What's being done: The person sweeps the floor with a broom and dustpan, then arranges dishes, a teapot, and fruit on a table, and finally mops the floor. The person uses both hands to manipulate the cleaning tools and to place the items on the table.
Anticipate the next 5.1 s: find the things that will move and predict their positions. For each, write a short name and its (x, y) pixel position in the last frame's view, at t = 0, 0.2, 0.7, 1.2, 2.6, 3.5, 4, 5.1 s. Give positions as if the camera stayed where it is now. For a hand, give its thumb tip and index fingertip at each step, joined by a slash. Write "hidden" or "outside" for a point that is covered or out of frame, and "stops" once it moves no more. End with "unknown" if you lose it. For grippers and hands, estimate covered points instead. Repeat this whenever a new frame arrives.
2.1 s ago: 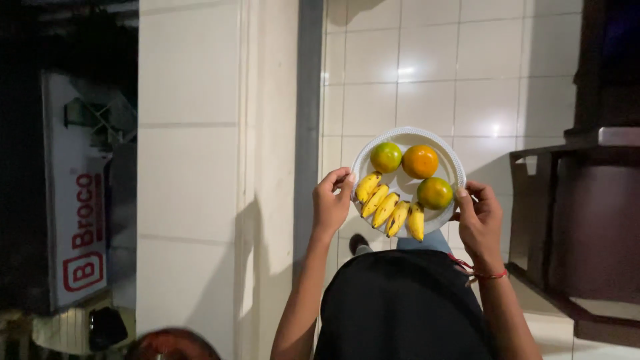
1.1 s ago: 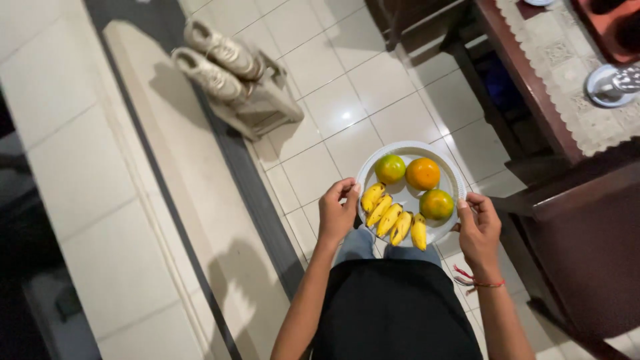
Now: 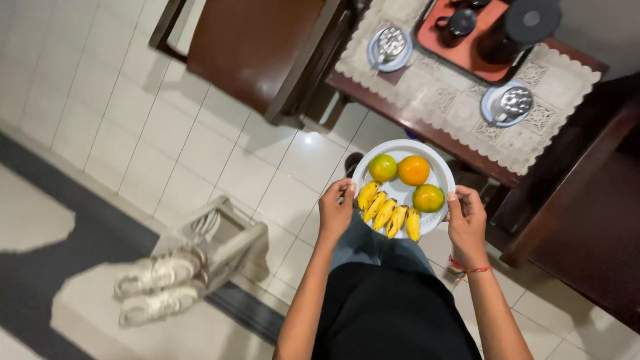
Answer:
white plate of bananas and oranges: (404, 188) (418, 134) (438, 70) (445, 64) (447, 59) (441, 58) (437, 62) (417, 95)
left hand: (353, 187)/(353, 182) (366, 153)/(365, 149) (384, 112)/(384, 109) (400, 96)/(400, 96) (406, 86)/(405, 79) (408, 84)/(407, 78) (408, 84)/(405, 80) (339, 237)/(337, 233)
right hand: (450, 194)/(448, 190) (459, 164)/(458, 161) (460, 119)/(461, 118) (461, 106)/(463, 105) (458, 108)/(460, 107) (460, 107)/(460, 106) (461, 106)/(459, 105) (396, 147)/(393, 143)

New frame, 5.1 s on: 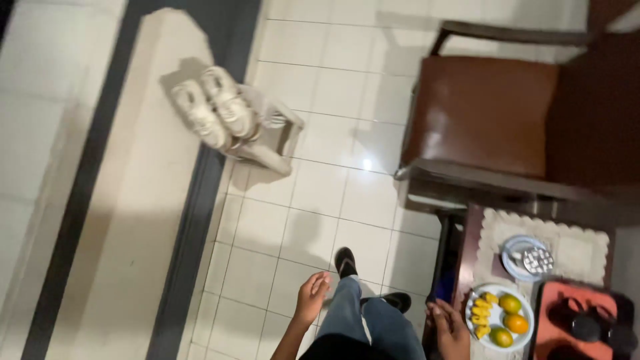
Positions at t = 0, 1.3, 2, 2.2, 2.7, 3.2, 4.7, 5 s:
left hand: (326, 278)/(327, 271) (281, 201)/(285, 199) (309, 300)/(310, 302) (294, 333)/(297, 334) outside outside outside outside
right hand: (437, 308)/(436, 301) (303, 115)/(303, 115) (245, 232)/(247, 230) (233, 278)/(236, 272) (177, 357)/(187, 345) outside outside outside

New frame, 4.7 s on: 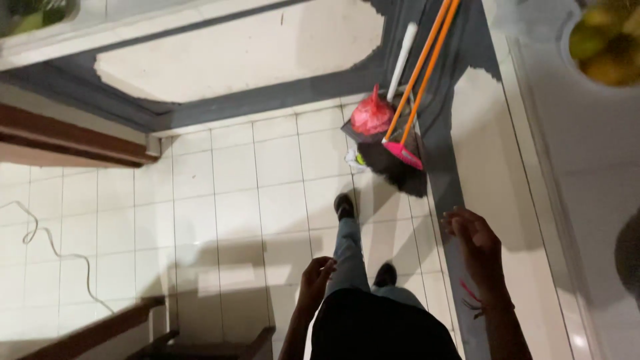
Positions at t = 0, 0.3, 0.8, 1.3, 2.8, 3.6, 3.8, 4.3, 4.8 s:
mop with orange handle and green-white head: (412, 80) (412, 80) (412, 80) (415, 97) (353, 134) (334, 163) (334, 165) (340, 172) (337, 181)
broom with orange handle and pink-black head: (421, 92) (421, 92) (421, 92) (440, 31) (464, 61) (428, 46) (423, 35) (426, 43) (426, 132)
left hand: (330, 264)/(332, 260) (337, 178)/(338, 177) (423, 41)/(423, 31) outside (377, 64)/(379, 67) (356, 95)/(352, 97) (352, 102)/(348, 105) (344, 107)/(349, 114) (346, 134)/(346, 124)
right hand: (458, 221)/(455, 209) (441, 156)/(441, 149) (451, 36)/(459, 30) (445, 11)/(454, 2) (473, 58)/(476, 57) (435, 40)/(442, 36) (436, 13)/(441, 8) outside (415, 221)/(420, 220)

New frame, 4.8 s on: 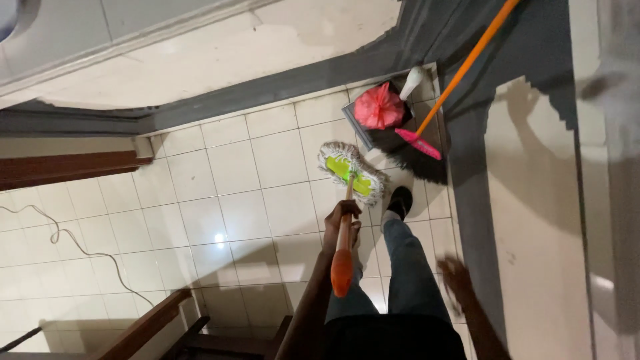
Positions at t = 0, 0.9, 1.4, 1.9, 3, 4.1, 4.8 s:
mop with orange handle and green-white head: (348, 200) (324, 291) (333, 288) (308, 308) (345, 324) (389, 335) (373, 348)
left hand: (355, 218)/(355, 207) (310, 359)/(320, 337) outside/(327, 339) outside outside outside outside
right hand: (438, 264)/(443, 257) (323, 285)/(339, 264) (334, 265)/(344, 247) (316, 321)/(323, 301) (346, 324)/(363, 305) (391, 323)/(407, 308) (373, 329)/(389, 314)

